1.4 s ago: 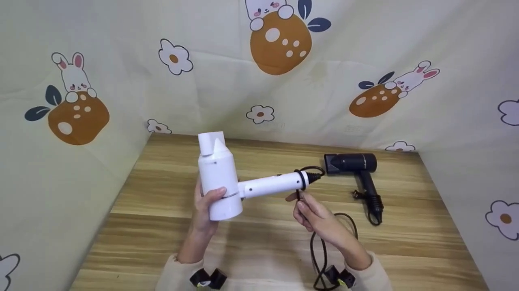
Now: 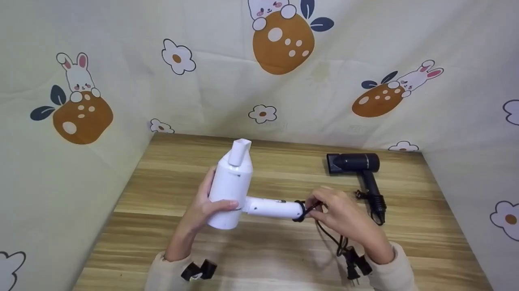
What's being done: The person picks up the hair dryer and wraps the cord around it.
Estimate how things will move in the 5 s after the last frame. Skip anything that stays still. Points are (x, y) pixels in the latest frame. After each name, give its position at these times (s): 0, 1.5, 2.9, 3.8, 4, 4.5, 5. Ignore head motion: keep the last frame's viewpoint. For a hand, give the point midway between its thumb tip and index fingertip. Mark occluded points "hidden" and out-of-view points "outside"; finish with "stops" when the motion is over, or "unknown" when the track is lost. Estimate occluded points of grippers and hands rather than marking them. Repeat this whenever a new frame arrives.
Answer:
left hand: (230, 187) (218, 189) (229, 184) (234, 190) (234, 191) (226, 192) (218, 187)
right hand: (304, 213) (290, 209) (298, 210) (299, 209) (299, 210) (300, 201) (295, 201)

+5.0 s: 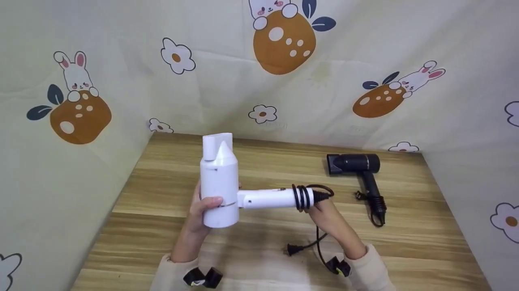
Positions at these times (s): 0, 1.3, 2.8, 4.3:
white hair dryer with black cord: (230, 194) (238, 190) (230, 199) (246, 207)
left hand: (218, 189) (229, 186) (220, 195) (237, 199)
right hand: (295, 203) (296, 207) (297, 215) (299, 214)

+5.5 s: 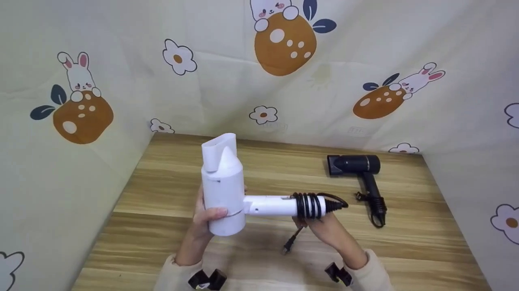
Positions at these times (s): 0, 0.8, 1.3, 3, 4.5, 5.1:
white hair dryer with black cord: (235, 200) (229, 185) (238, 193) (237, 202) (246, 199) (253, 210)
left hand: (222, 194) (215, 180) (227, 187) (224, 196) (236, 189) (245, 198)
right hand: (293, 216) (281, 215) (290, 219) unknown

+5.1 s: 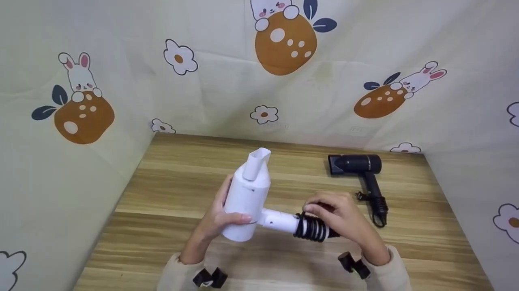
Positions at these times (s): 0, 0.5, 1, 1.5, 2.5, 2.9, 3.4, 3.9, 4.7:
white hair dryer with black cord: (254, 209) (253, 216) (243, 199) (246, 194) (258, 208) (260, 217) (257, 219) (260, 220) (290, 197)
left hand: (246, 198) (241, 198) (232, 193) (233, 184) (252, 198) (256, 206) (248, 201) (253, 202) (261, 189)

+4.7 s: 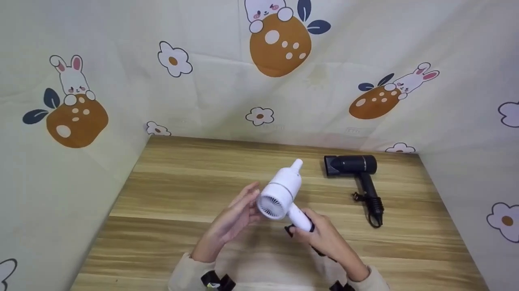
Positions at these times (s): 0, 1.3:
white hair dryer with black cord: (286, 199) (320, 185)
left hand: (257, 191) (262, 201)
right hand: (290, 224) (321, 204)

